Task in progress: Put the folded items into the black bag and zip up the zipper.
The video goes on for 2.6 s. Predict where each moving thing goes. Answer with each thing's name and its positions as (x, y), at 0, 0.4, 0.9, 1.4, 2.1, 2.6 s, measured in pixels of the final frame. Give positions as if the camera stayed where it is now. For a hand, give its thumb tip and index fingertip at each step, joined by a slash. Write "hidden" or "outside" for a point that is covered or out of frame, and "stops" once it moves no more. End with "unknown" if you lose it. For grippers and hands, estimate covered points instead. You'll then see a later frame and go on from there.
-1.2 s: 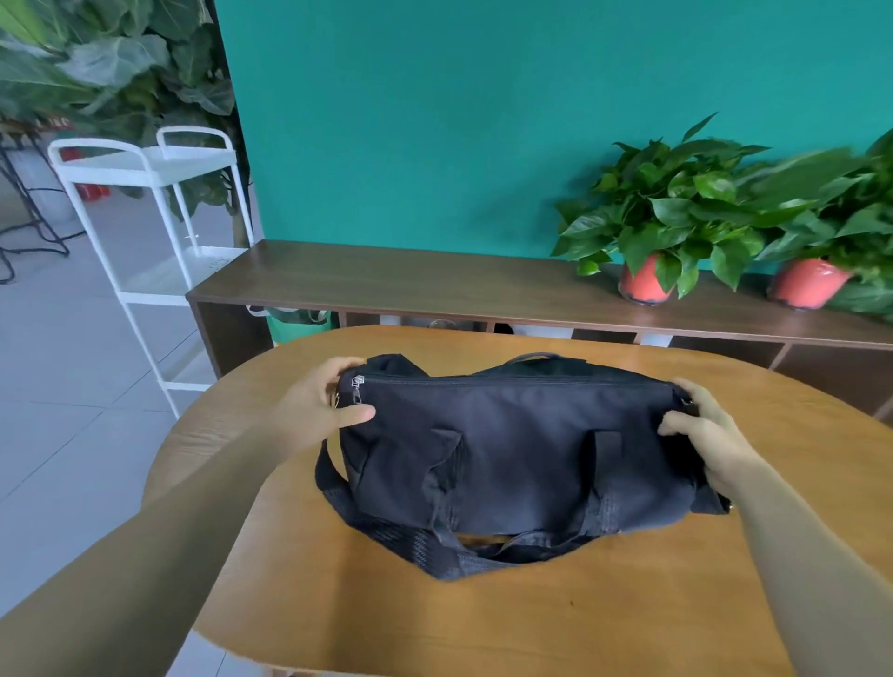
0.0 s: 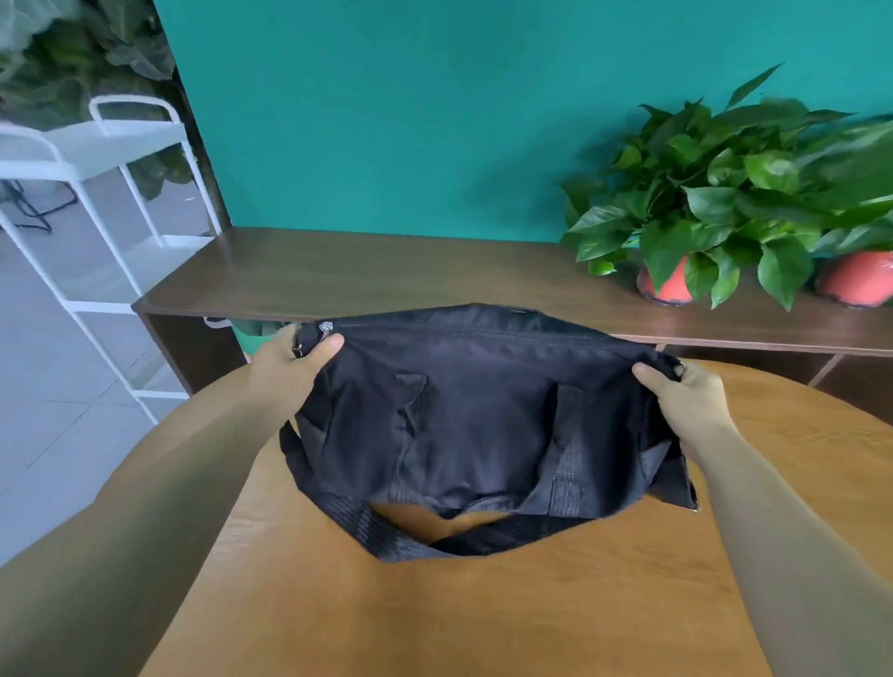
black duffel bag: (486, 415) (468, 337) (414, 226) (411, 183) (419, 233) (419, 247)
left hand: (337, 332)/(325, 344) (310, 256)/(298, 276) (263, 148)/(254, 170) (297, 124)/(286, 142) (342, 190)/(314, 181) (397, 263)/(383, 230)
right hand: (634, 366)/(638, 370) (623, 288)/(630, 295) (556, 185)/(567, 196) (521, 147)/(526, 151) (499, 209)/(528, 198) (439, 267)/(461, 236)

